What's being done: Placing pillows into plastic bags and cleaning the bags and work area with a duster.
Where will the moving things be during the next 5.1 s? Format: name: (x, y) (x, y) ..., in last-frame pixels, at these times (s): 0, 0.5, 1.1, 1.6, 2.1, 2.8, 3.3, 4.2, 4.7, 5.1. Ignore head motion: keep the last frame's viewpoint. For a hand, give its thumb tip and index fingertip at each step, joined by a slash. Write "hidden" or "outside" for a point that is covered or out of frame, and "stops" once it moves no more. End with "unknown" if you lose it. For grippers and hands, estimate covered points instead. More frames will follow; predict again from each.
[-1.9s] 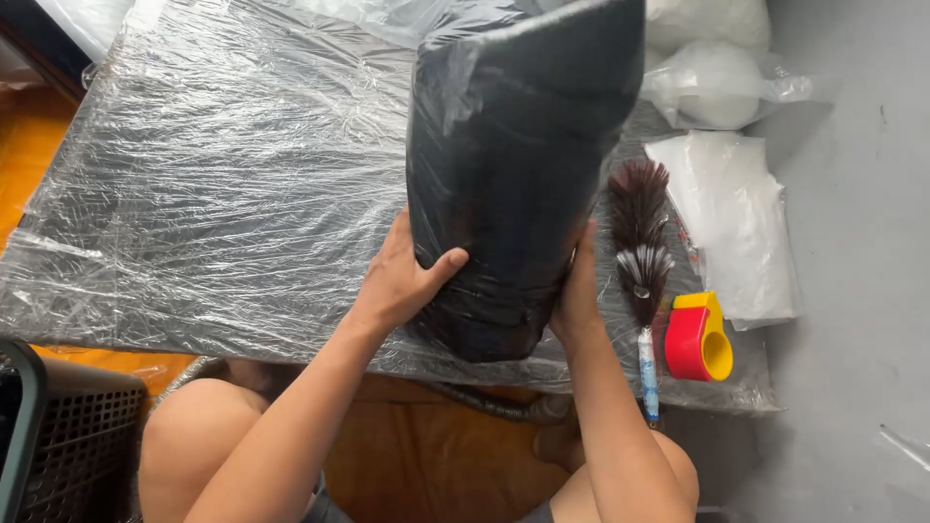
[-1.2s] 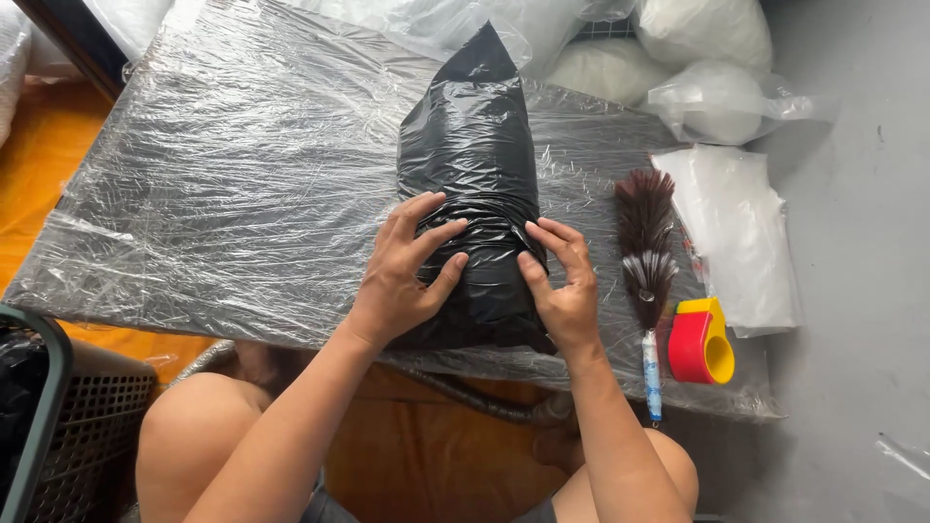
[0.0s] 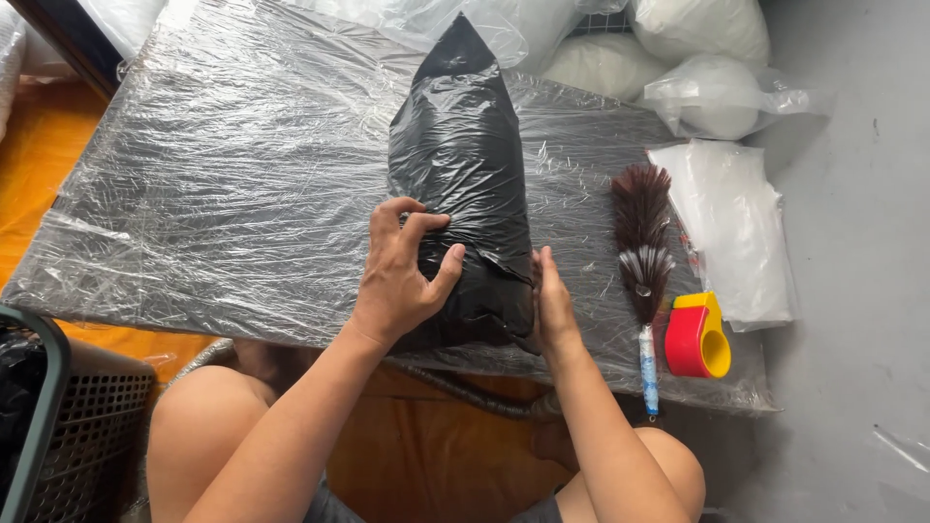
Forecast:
pillow in black plastic bag: (464, 192) (499, 218) (468, 208) (458, 201) (445, 198) (444, 206) (437, 201) (445, 199) (457, 218) (460, 224)
left hand: (465, 252)/(449, 226) (420, 251)/(424, 222) (457, 250)/(451, 228) (428, 225)/(415, 230) (386, 249)/(392, 221) (399, 219)/(408, 207) (395, 217)/(393, 205) (427, 255)/(430, 258) (432, 265)/(428, 264) (477, 309)/(472, 273)
right hand: (547, 242)/(532, 236) (569, 265)/(564, 229) (529, 275)/(536, 246) (507, 280)/(518, 249) (493, 296)/(500, 256) (478, 305)/(484, 264) (475, 307)/(477, 263) (479, 242)/(478, 231) (494, 266)/(492, 265) (496, 316)/(496, 295)

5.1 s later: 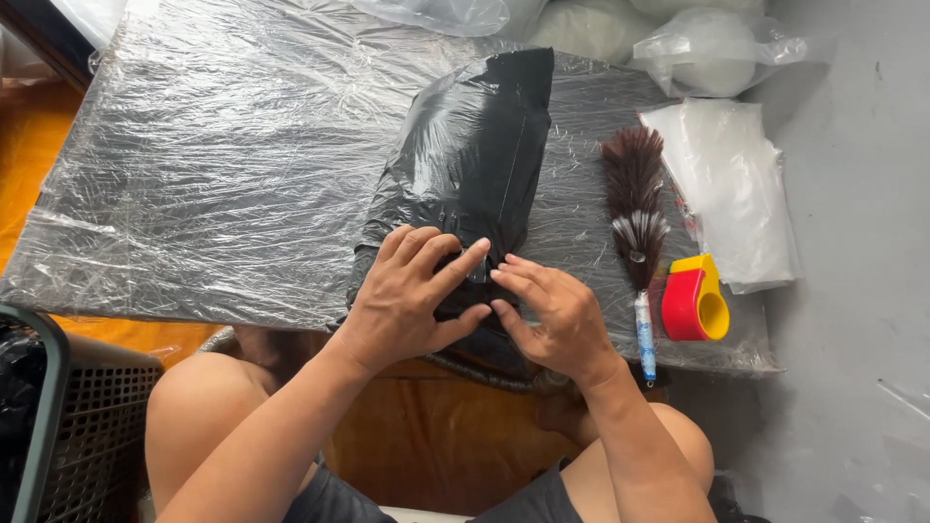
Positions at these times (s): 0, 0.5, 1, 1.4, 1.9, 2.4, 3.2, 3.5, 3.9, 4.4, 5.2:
pillow in black plastic bag: (458, 203) (452, 192) (464, 220) (483, 230) (479, 230) (472, 225) (468, 214) (469, 180) (413, 201) (399, 205) (389, 201)
brown feather duster: (638, 238) (643, 242) (642, 226) (498, 249) (518, 226) (582, 215) (574, 193) (633, 162) (408, 209) (429, 219) (505, 187)
left hand: (479, 289)/(472, 253) (430, 265)/(415, 240) (410, 220)/(397, 191) (436, 227)/(407, 215) (433, 226)/(398, 210) (427, 218)/(388, 205) (407, 208)/(386, 207) (394, 211)/(379, 194) (378, 221)/(359, 201) (356, 203)/(321, 184) (331, 215)/(331, 184)
right hand: (499, 295)/(498, 275) (616, 310)/(647, 289) (632, 297)/(633, 293) (565, 333)/(562, 301) (569, 313)/(565, 287) (581, 293)/(582, 278) (559, 278)/(544, 278) (614, 271)/(587, 260) (506, 325)/(498, 307) (498, 339)/(493, 295) (518, 290)/(521, 264)

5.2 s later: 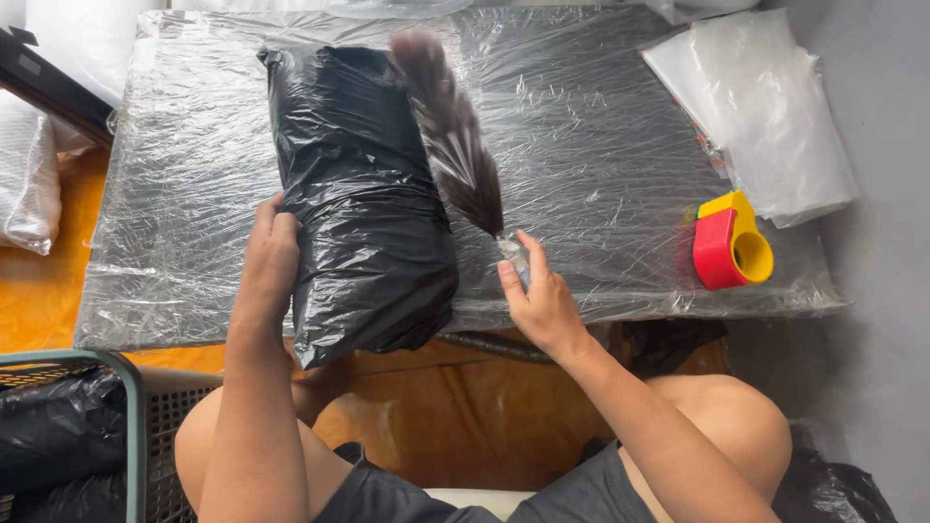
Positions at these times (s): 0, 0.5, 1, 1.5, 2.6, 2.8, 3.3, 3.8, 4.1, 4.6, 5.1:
pillow in black plastic bag: (360, 199) (367, 204) (358, 207) (332, 209) (418, 211) (404, 213) (412, 208) (416, 208) (426, 211) (426, 222) (415, 215)
brown feather duster: (462, 163) (439, 161) (460, 143) (415, 243) (602, 154) (556, 176) (536, 182) (539, 125) (588, 96) (497, 150) (533, 117)
left hand: (302, 224)/(303, 194) (312, 199)/(293, 206) (309, 206)/(285, 207) (259, 219)/(261, 211) (377, 237)/(348, 194) (398, 256)/(360, 185) (424, 280)/(386, 204) (442, 270)/(413, 204) (453, 270)/(427, 208) (439, 284)/(443, 228) (419, 282)/(423, 235)
right hand: (503, 266)/(507, 239) (488, 252)/(488, 235) (490, 253)/(491, 244) (480, 344)/(479, 324) (549, 276)/(543, 267) (539, 303)/(535, 280) (556, 287)/(551, 294) (505, 250)/(529, 238) (518, 231)/(537, 242) (507, 278)/(526, 285) (587, 222)/(596, 231)

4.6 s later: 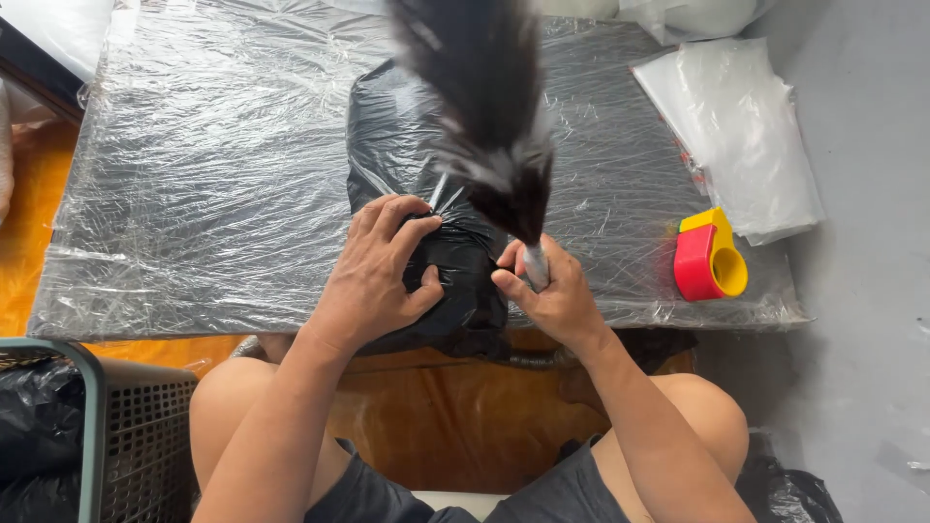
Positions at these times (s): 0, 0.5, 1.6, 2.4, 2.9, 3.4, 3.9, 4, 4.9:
pillow in black plastic bag: (429, 208) (420, 198) (369, 196) (361, 196) (366, 196) (366, 196) (366, 196) (366, 196) (398, 211)
brown feather duster: (494, 145) (528, 115) (470, 144) (451, 177) (505, 163) (462, 377) (440, 302) (432, 375) (463, 139)
left hand: (435, 274)/(441, 219) (416, 272)/(421, 226) (367, 235)/(334, 223) (351, 243)/(331, 216) (252, 184)/(256, 175) (194, 175)/(210, 171) (196, 177)/(212, 176) (201, 177)/(216, 177) (371, 187)/(353, 183)
right hand: (502, 270)/(520, 277) (579, 217)/(587, 228) (525, 231)/(509, 241) (519, 273)/(515, 267) (580, 268)/(576, 250) (577, 355)/(564, 316) (556, 370)/(547, 330) (563, 379)/(549, 332) (575, 215)/(584, 180)

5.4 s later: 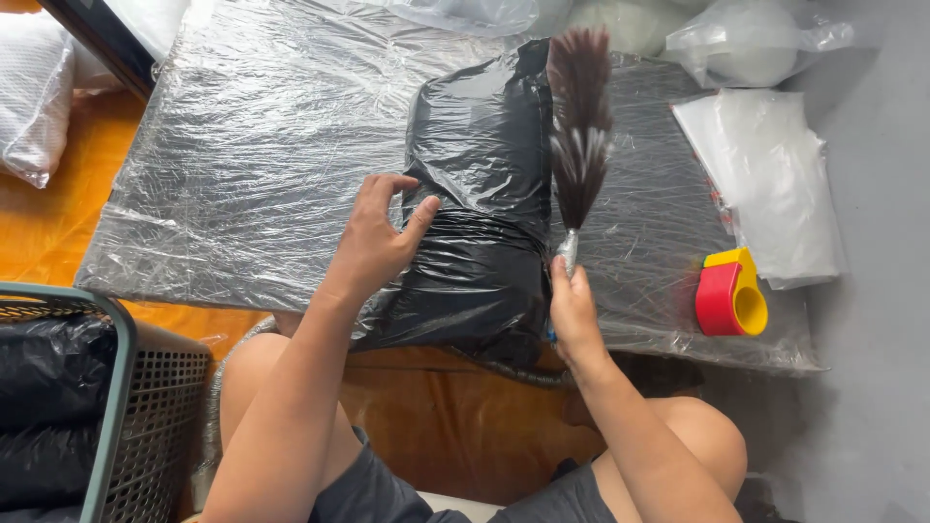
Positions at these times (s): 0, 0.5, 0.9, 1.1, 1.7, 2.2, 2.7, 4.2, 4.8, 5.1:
pillow in black plastic bag: (477, 206) (464, 211) (473, 213) (465, 215) (432, 198) (420, 197) (429, 188) (449, 230) (485, 281) (480, 210)
brown feather duster: (578, 163) (505, 148) (640, 133) (592, 211) (584, 167) (507, 201) (401, 288) (596, 233) (631, 234) (594, 143)
left hand: (435, 204)/(415, 186) (390, 213)/(361, 158) (418, 257)/(393, 181) (410, 248)/(388, 182) (372, 182)/(329, 153) (336, 162)/(330, 155) (326, 155)/(324, 145) (310, 155)/(340, 179) (438, 237)/(436, 251) (370, 168)/(404, 159)
right hand: (560, 254)/(549, 269) (546, 285)/(543, 279) (647, 243)/(645, 233) (619, 274)/(617, 265) (581, 284)/(575, 282) (541, 331)/(551, 315) (505, 368)/(511, 354) (547, 301)/(538, 308) (574, 292)/(560, 307) (554, 243)/(551, 252)

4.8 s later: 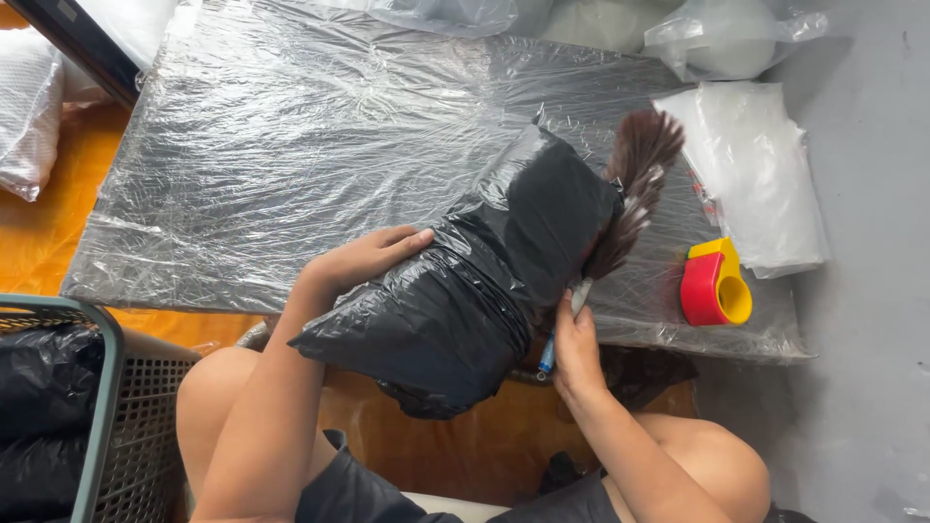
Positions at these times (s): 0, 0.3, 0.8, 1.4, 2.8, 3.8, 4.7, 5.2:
pillow in black plastic bag: (477, 276) (469, 206) (496, 198) (511, 186) (525, 230) (525, 230) (497, 201) (493, 195)
brown feather duster: (622, 225) (582, 136) (605, 161) (624, 153) (538, 229) (532, 235) (551, 221) (502, 286)
left hand: (428, 234)/(427, 248) (356, 165)/(391, 156) (424, 198)/(415, 191) (458, 203)/(449, 161) (302, 130)/(318, 155) (415, 197)/(429, 192) (405, 205)/(409, 182) (400, 199)/(402, 183)
right hand: (567, 285)/(553, 301) (545, 237)/(543, 246) (566, 238)/(552, 254) (537, 241)/(533, 241) (630, 349)/(626, 303) (637, 316)/(631, 281) (573, 342)/(585, 323) (580, 355)/(585, 327)

